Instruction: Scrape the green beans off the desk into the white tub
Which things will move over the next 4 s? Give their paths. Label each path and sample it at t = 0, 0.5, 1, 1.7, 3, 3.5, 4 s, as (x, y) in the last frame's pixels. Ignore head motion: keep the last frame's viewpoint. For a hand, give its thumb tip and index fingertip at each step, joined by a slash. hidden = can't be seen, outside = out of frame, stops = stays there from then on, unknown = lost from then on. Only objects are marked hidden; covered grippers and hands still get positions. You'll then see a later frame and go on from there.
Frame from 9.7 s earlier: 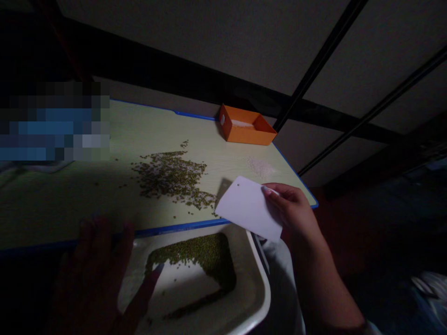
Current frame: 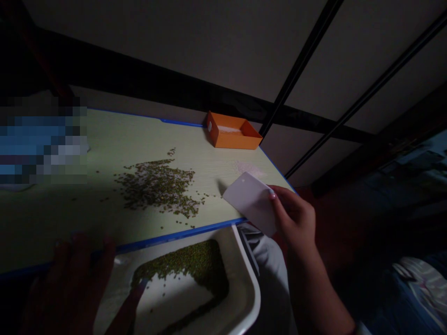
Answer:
white plastic scraper: (251, 202) (241, 206) (224, 216) (191, 212) (223, 213) (254, 199) (232, 216)
right hand: (270, 196)/(263, 192) (257, 195)/(251, 194) (241, 200)/(234, 201) (206, 195)/(198, 196) (239, 237)/(226, 223) (273, 218)/(261, 204) (253, 240)/(238, 223)

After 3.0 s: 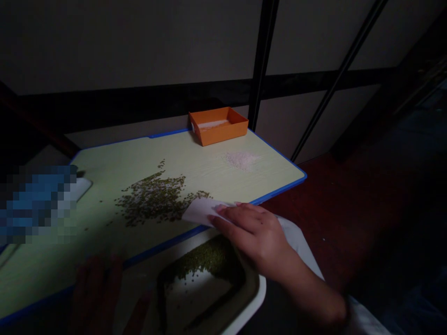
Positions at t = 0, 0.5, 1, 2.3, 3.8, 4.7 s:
white plastic scraper: (205, 212) (238, 189) (210, 214) (221, 203) (212, 210) (201, 223)
right hand: (225, 231)/(211, 221) (262, 203)/(246, 192) (237, 232)/(219, 219) (231, 184)/(223, 181) (218, 188)/(214, 185) (208, 199)/(204, 197)

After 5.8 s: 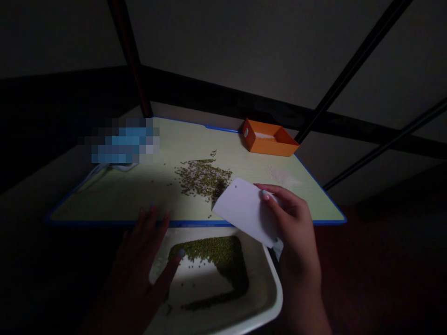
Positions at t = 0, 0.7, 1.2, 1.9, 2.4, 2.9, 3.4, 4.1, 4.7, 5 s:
white plastic scraper: (246, 209) (260, 211) (257, 205) (251, 205) (250, 204) (249, 205) (246, 206) (251, 207) (251, 206) (243, 203)
right hand: (264, 194)/(258, 190) (278, 195)/(272, 191) (276, 191)/(271, 187) (267, 190)/(262, 186) (265, 189)/(261, 185) (265, 189)/(261, 186) (263, 191)/(258, 187) (268, 191)/(263, 188) (266, 189)/(262, 187) (258, 187)/(253, 184)

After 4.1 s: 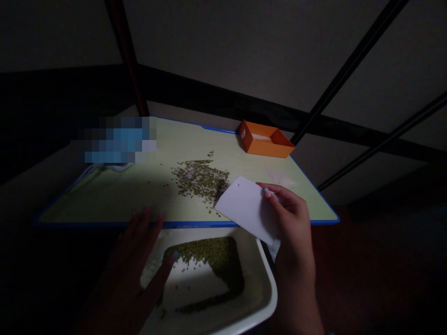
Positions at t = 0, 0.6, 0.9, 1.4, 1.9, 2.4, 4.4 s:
white plastic scraper: (247, 207) (248, 207) (240, 204) (235, 209) (259, 202) (217, 222) (297, 198)
left hand: (166, 258)/(162, 221) (165, 258)/(160, 221) (165, 258)/(160, 222) (164, 257)/(160, 221) (163, 255)/(158, 220) (159, 255)/(152, 220) unknown
right hand: (264, 192)/(259, 189) (263, 190)/(258, 188) (254, 188)/(249, 185) (251, 194)/(244, 188) (276, 190)/(272, 184) (231, 231)/(214, 213) (321, 192)/(314, 187)

